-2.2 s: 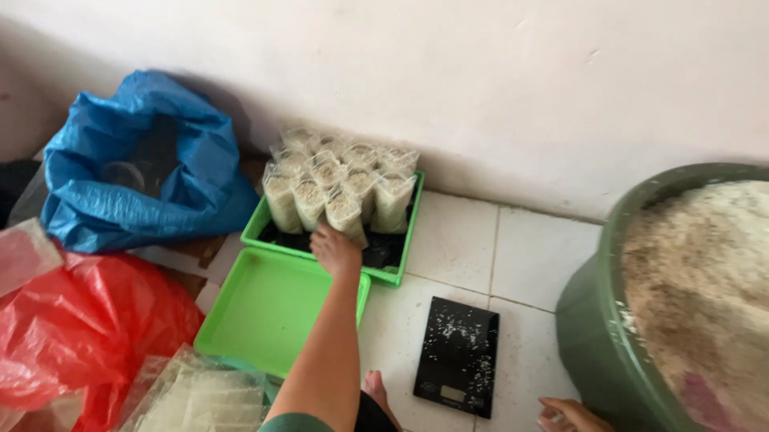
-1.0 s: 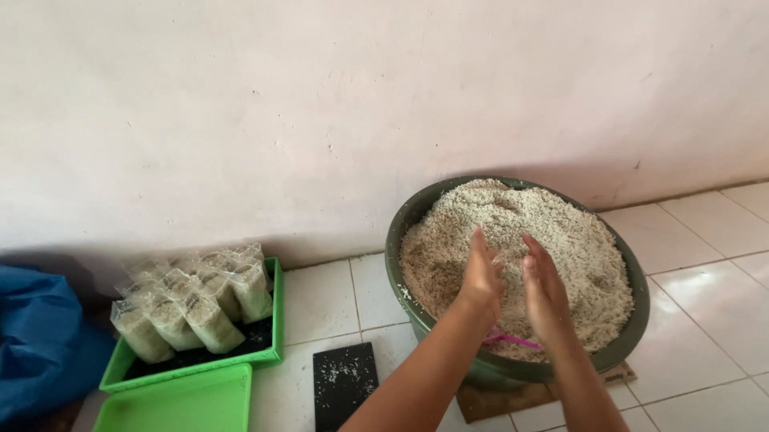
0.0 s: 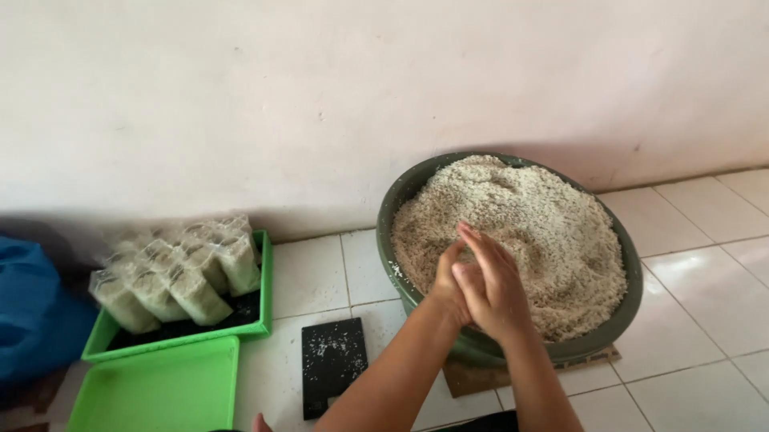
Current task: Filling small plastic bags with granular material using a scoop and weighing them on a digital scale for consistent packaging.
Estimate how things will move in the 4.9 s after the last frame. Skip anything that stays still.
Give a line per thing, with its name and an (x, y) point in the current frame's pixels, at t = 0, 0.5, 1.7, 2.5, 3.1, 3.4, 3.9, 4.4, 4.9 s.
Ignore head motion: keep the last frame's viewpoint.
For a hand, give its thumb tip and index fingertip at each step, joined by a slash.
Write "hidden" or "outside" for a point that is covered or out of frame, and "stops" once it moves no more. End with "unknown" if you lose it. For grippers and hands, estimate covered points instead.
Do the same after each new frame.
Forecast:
pink plastic scoop: (495, 313) (495, 313) (495, 313) (495, 313) (495, 313) (495, 313) (490, 315) (489, 313) (514, 308)
small clear plastic bag: hidden hidden hidden outside outside (260, 236) (383, 289) (405, 306) (376, 285)
left hand: (465, 237)/(509, 257) (453, 210)/(472, 213) outside outside outside (290, 250)/(228, 210) (384, 312)/(372, 261) (404, 335)/(397, 275) (384, 310)/(367, 254)
right hand: (451, 266)/(457, 229) (522, 243)/(526, 222) outside outside (270, 378)/(252, 361) (401, 314)/(391, 296) (499, 314)/(510, 318) (518, 323)/(505, 329) (542, 315)/(535, 318)

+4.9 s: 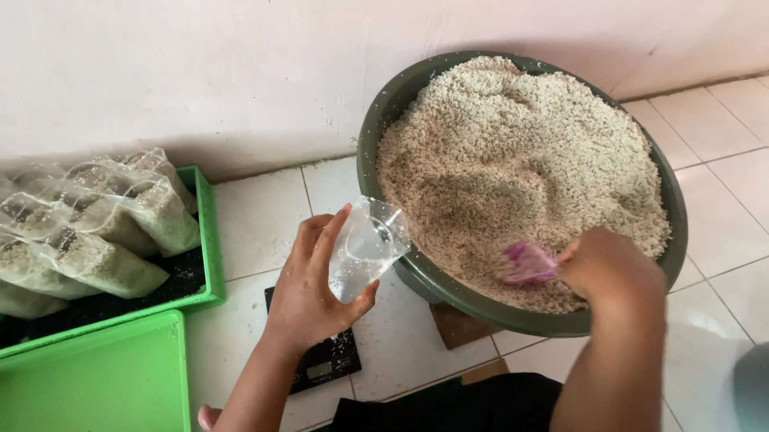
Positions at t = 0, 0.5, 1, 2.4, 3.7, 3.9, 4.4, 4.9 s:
pink plastic scoop: (531, 265) (465, 255) (466, 248) (435, 217) (525, 115) (462, 156) (464, 114) (473, 200)
small clear plastic bag: (363, 252) (386, 257) (397, 270) (397, 254) (383, 250) (377, 247) (377, 252) (383, 261)
left hand: (374, 284)/(348, 208) (390, 297)/(364, 214) (405, 314)/(385, 229) (409, 294)/(374, 216) (394, 291)/(365, 211) (390, 285)/(357, 207) (385, 293)/(359, 213) (394, 306)/(370, 220)
right hand: (571, 278)/(557, 279) (500, 257)/(486, 261) (491, 245)/(503, 267) (504, 204)/(519, 236) (540, 133)/(543, 146) (502, 182)/(495, 170) (505, 131)/(495, 118) (529, 205)/(514, 203)

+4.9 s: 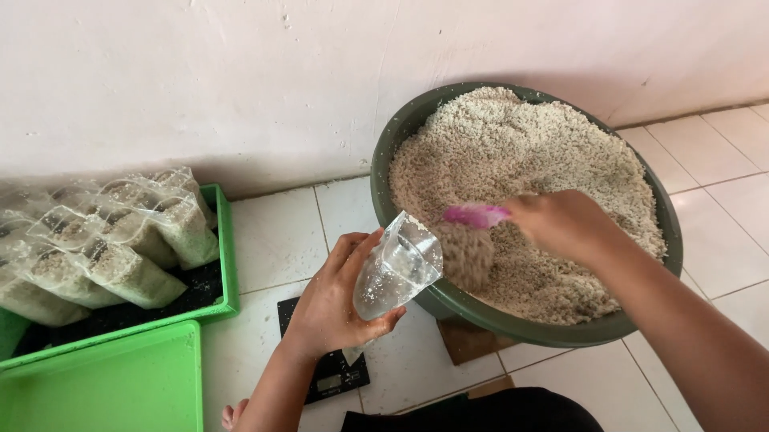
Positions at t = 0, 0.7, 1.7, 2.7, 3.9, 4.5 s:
pink plastic scoop: (478, 216) (493, 265) (474, 229) (407, 242) (544, 269) (526, 247)
small clear plastic bag: (394, 270) (404, 283) (404, 283) (391, 272) (441, 257) (457, 258)
left hand: (404, 312)/(382, 232) (410, 323)/(400, 238) (410, 322)/(398, 235) (400, 311)/(370, 224) (456, 283)/(429, 199) (465, 286)/(448, 201)
right hand: (531, 221)/(517, 219) (512, 272)/(511, 282) (508, 226)/(503, 235) (460, 246)/(480, 267) (581, 312)/(571, 297) (547, 280)/(538, 274)

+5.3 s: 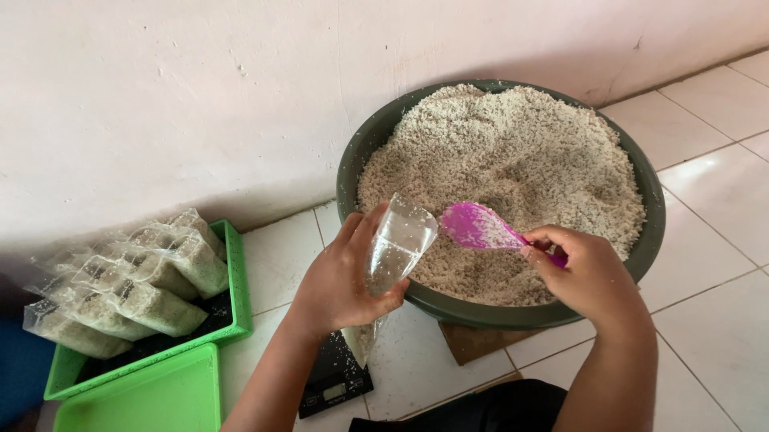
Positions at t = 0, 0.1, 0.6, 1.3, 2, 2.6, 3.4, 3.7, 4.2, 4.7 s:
pink plastic scoop: (488, 230) (492, 230) (473, 266) (464, 277) (464, 277) (475, 272) (463, 263) (470, 249) (469, 196) (425, 208)
small clear plastic bag: (392, 256) (384, 256) (364, 275) (361, 284) (370, 273) (371, 274) (370, 269) (376, 269) (385, 263) (385, 260)
left hand: (406, 285)/(386, 202) (395, 291)/(373, 209) (373, 312)/(344, 235) (383, 316)/(351, 242) (383, 309)/(348, 253) (373, 312)/(355, 259) (378, 305)/(351, 256) (380, 306)/(359, 255) (388, 304)/(366, 251) (389, 303)/(365, 247)
right hand: (530, 255)/(519, 246) (528, 254)/(522, 249) (502, 284)/(502, 297) (375, 290)/(387, 288) (455, 255)/(458, 241) (520, 273)/(510, 283) (500, 261)/(501, 276) (530, 252)/(526, 263) (539, 186)/(534, 193) (493, 182)/(486, 187)

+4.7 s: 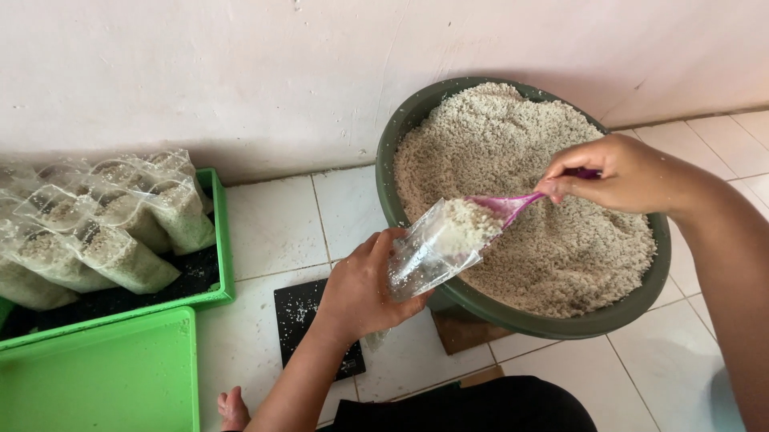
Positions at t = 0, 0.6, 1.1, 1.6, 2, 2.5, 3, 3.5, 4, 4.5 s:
pink plastic scoop: (495, 211) (461, 221) (499, 184) (479, 233) (474, 242) (499, 233) (504, 207) (449, 233) (459, 210) (497, 215)
small clear plastic bag: (429, 253) (421, 252) (407, 243) (398, 239) (416, 247) (423, 252) (424, 255) (417, 251) (409, 251) (420, 250)
left hand: (428, 297)/(406, 236) (425, 291)/(398, 232) (412, 282)/(382, 226) (407, 281)/(375, 218) (420, 291)/(392, 229) (421, 298)/(401, 234) (424, 299)/(402, 238) (422, 289)/(398, 234) (419, 284)/(391, 233) (424, 291)/(398, 232)
right hand: (553, 196)/(541, 199) (545, 195)/(522, 208) (552, 184)/(545, 195) (525, 235)/(524, 241) (499, 245)/(501, 252) (532, 237)/(527, 246) (547, 209)/(542, 219) (498, 225)/(502, 240) (520, 208)/(517, 218) (533, 240)/(528, 231)

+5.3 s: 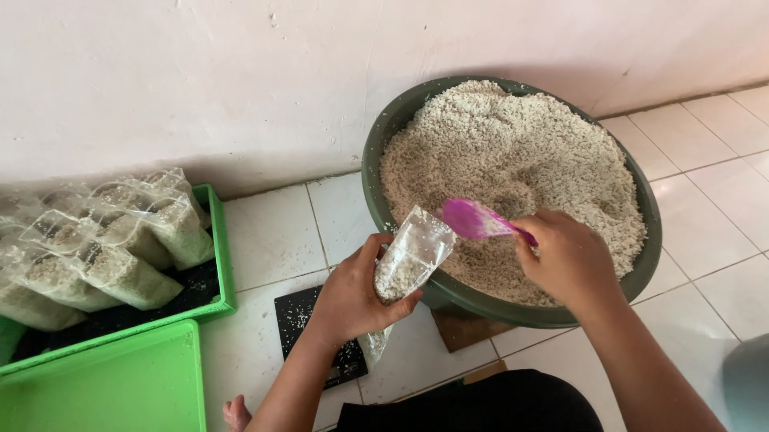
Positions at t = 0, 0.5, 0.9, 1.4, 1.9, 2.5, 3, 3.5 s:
pink plastic scoop: (483, 222) (474, 254) (500, 224) (470, 209) (442, 208) (485, 236) (500, 257) (500, 257)
small clear plastic bag: (410, 258) (396, 249) (407, 256) (407, 256) (398, 251) (372, 260) (299, 329) outside
left hand: (416, 300)/(395, 245) (408, 289)/(373, 231) (413, 293)/(387, 241) (414, 290)/(387, 240) (408, 285)/(375, 237) (386, 282)/(343, 248) (328, 351)/(269, 308) outside
right hand: (520, 239)/(516, 234) (502, 264)/(497, 264) (544, 230)/(535, 234) (522, 214)/(518, 224) (494, 214)/(496, 219) (517, 253)/(517, 255) (552, 332)/(567, 303) unknown

